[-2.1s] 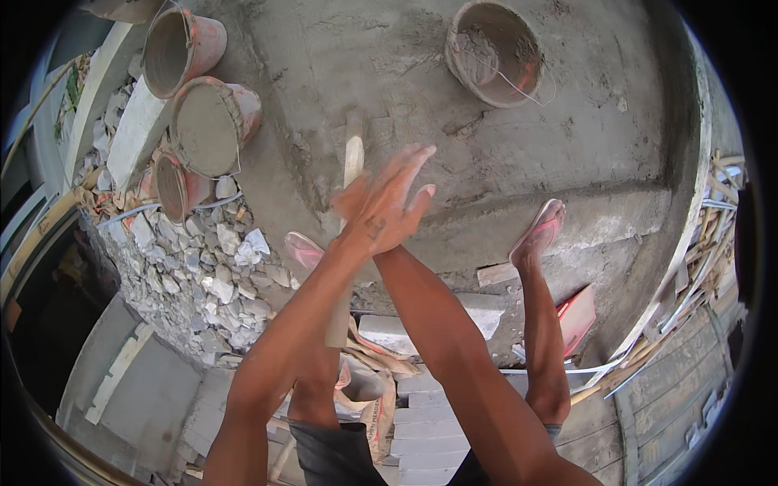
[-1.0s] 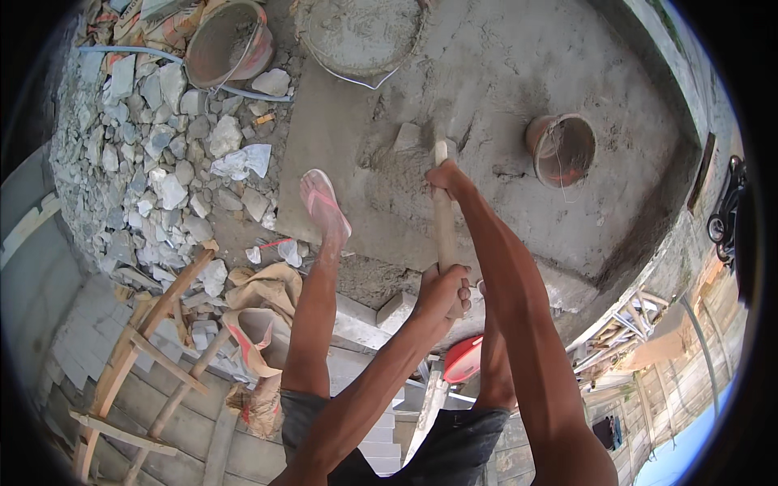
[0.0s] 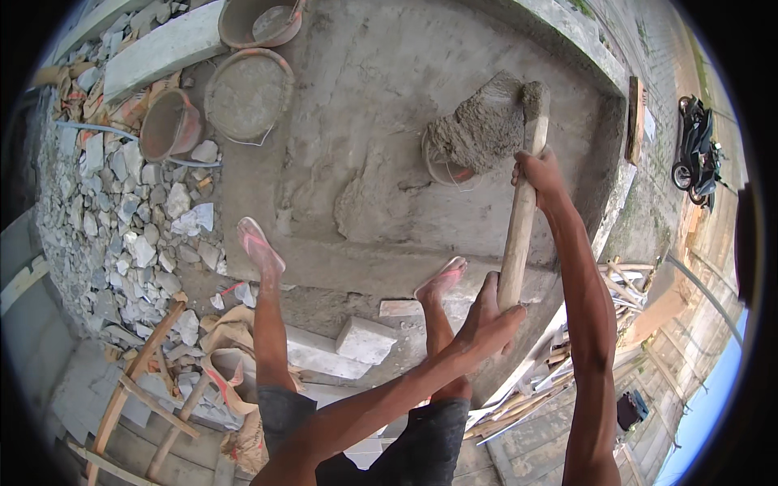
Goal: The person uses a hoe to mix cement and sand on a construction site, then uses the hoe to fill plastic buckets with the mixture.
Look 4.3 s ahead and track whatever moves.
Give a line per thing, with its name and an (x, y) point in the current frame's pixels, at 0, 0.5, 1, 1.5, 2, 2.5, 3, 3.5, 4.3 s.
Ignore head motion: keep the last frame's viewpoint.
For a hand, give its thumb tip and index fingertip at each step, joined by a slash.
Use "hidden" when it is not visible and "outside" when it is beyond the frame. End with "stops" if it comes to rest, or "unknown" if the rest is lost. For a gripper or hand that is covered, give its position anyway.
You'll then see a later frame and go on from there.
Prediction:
wooden-handled hoe: (526, 182) (475, 205) (453, 207) (438, 161) (404, 174) (369, 226) (368, 223) (443, 209) (486, 211)
left hand: (518, 308)/(505, 286) (406, 294)/(400, 265) (388, 288)/(384, 277) (404, 273)/(401, 255) (398, 265)/(394, 258) (373, 322)/(370, 315) (395, 290)/(393, 292) (498, 360)/(477, 341) (407, 300)/(399, 277)
right hand: (513, 154)/(520, 152) (464, 194)/(483, 187) (442, 200)/(465, 190) (432, 149)/(455, 135) (394, 160)/(414, 154) (364, 226)/(382, 217) (359, 213)/(375, 205) (425, 200)/(432, 194) (471, 201)/(500, 192)

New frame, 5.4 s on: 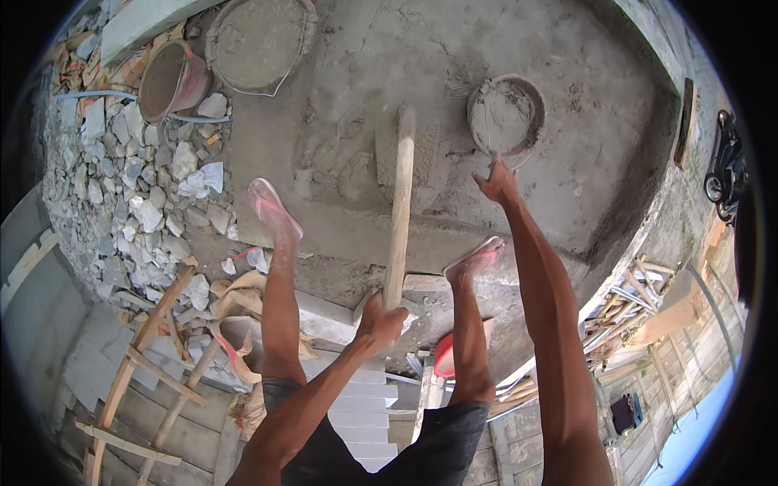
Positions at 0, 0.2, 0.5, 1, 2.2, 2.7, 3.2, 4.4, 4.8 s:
wooden-handled hoe: (404, 182) (393, 181) (397, 190) (374, 177) (374, 177) (374, 177) (374, 177) (403, 219) (368, 210)
cement-coated plastic bucket: (506, 115) (510, 116) (509, 125) (261, 187) (227, 153) (252, 142) (246, 146) stops
left hand: (400, 311)/(397, 306) (404, 285)/(399, 286) (422, 268)/(411, 266) (385, 278)/(386, 276) (297, 352)/(290, 338) (297, 350)/(293, 340) (292, 350)/(288, 343) stops
right hand: (480, 168)/(500, 147) (501, 157)/(511, 150) (529, 128)/(541, 142) (318, 264)/(336, 274) (217, 193)/(224, 185) (243, 159)/(247, 154) (222, 200)/(222, 184) (379, 242)/(383, 246) (343, 233)/(347, 238)

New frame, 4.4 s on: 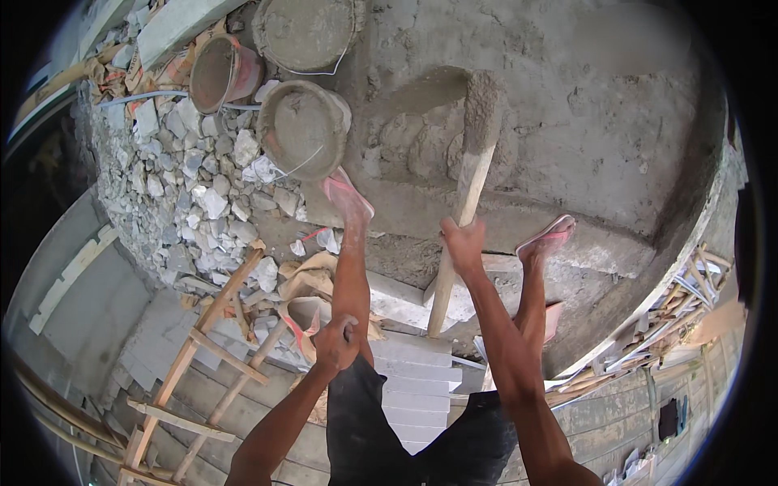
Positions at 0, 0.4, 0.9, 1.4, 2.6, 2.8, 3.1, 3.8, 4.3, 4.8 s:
wooden-handled hoe: (469, 194) (433, 185) (467, 214) (437, 203) (454, 93) (431, 101) (429, 161) (464, 162) (430, 137) (433, 139)
left hand: (351, 329)/(354, 322) (349, 331)/(351, 322) (350, 330)/(352, 322) (349, 330)/(353, 322) (350, 329)/(353, 322) (353, 328)/(352, 321) (352, 330)/(355, 322) (390, 302)/(385, 279) (466, 246)/(453, 223) (454, 244)/(443, 224)
right hand: (445, 220)/(449, 224) (408, 211)/(412, 217) (444, 252)/(448, 257) (417, 236)/(421, 241) (444, 97)/(449, 98) (415, 106)/(420, 108) (416, 160)/(419, 162) (452, 160)/(469, 161) outside (544, 11)/(544, 14)

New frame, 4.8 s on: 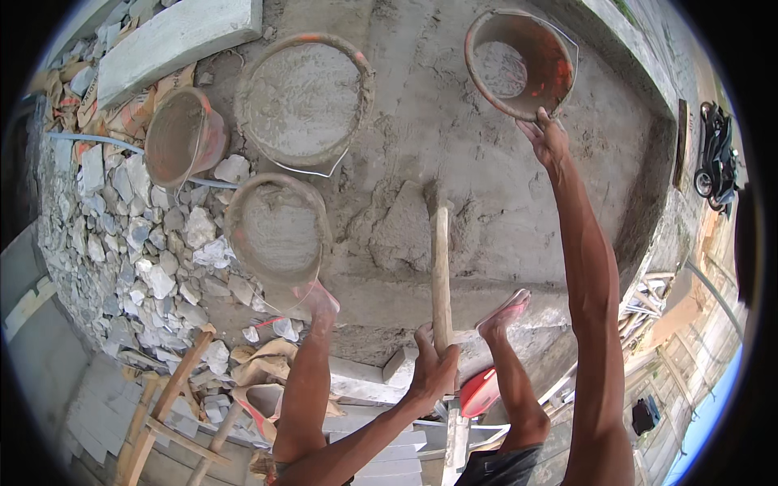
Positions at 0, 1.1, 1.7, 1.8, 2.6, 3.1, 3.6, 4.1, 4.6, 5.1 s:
wooden-handled hoe: (440, 258) (472, 223) (454, 226) (448, 248) (425, 178) (443, 239) (391, 192) (401, 262) (392, 174) (392, 260)
orange plastic bucket: (520, 64) (550, 168) stops
left hand: (454, 352)/(439, 331) (416, 330)/(408, 317) (405, 323)/(395, 315) (399, 346)/(390, 338) (394, 290)/(383, 281) (406, 351)/(402, 338) (379, 336)/(375, 331) (388, 399)/(386, 397) (367, 317)/(366, 311) (389, 389)/(386, 387)
right hand: (539, 108)/(536, 108) (461, 211)/(462, 216) (447, 211)/(454, 210) (441, 238)/(449, 235) (416, 161)/(422, 162) (431, 227)/(440, 219) (380, 166)/(401, 162) (384, 255)/(401, 249) (382, 145)/(402, 144) (380, 250)/(386, 250)

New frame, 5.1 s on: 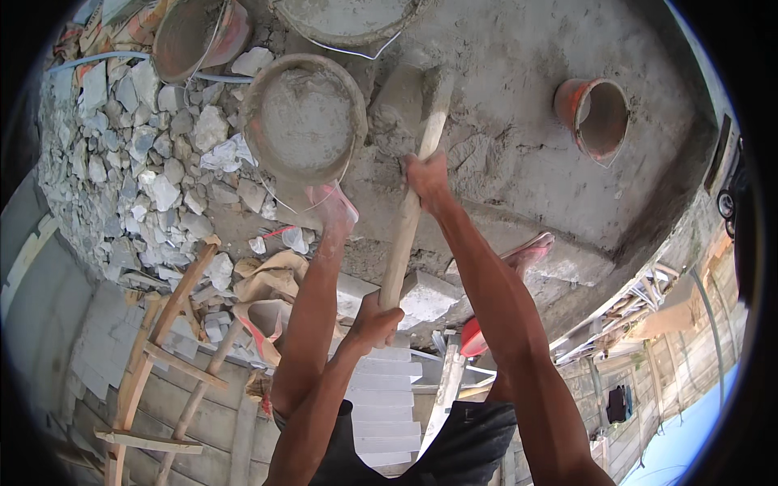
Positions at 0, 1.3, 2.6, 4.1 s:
wooden-handled hoe: (421, 168) (636, 262) (616, 261) (534, 205)
left hand: (402, 315)/(399, 312) (606, 420)/(596, 401) (522, 297)/(530, 276) (566, 314)/(554, 310)
right hand: (407, 157)/(413, 158) (614, 220)/(609, 218) (621, 248)/(624, 247) (507, 175)/(508, 177)

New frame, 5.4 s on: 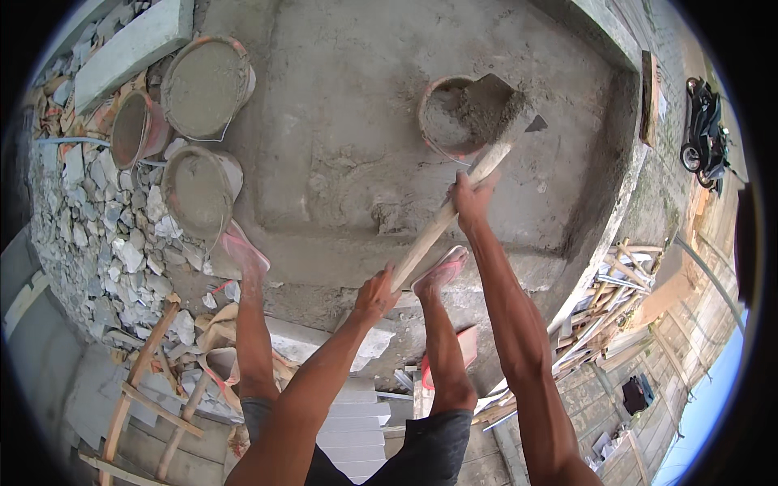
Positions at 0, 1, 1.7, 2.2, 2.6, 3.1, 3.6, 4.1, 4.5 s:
wooden-handled hoe: (472, 182) (331, 211) (341, 210) (496, 206) (448, 186) (461, 199) (384, 156) (374, 224) (373, 228)
left hand: (394, 287)/(386, 266) (325, 324)/(315, 310) (373, 300)/(364, 293) (510, 442)/(482, 386) (383, 281)/(375, 261) (392, 307)/(385, 286) (381, 271)/(367, 254) (382, 335)/(369, 323) (398, 328)/(380, 321)
right hand: (463, 172)/(485, 165) (321, 202)/(344, 195) (334, 199)/(341, 199) (473, 190)/(480, 191) (445, 176)/(455, 175) (437, 193)/(441, 193) (371, 142)/(391, 137) (363, 220)/(379, 214) (367, 220)/(375, 220)

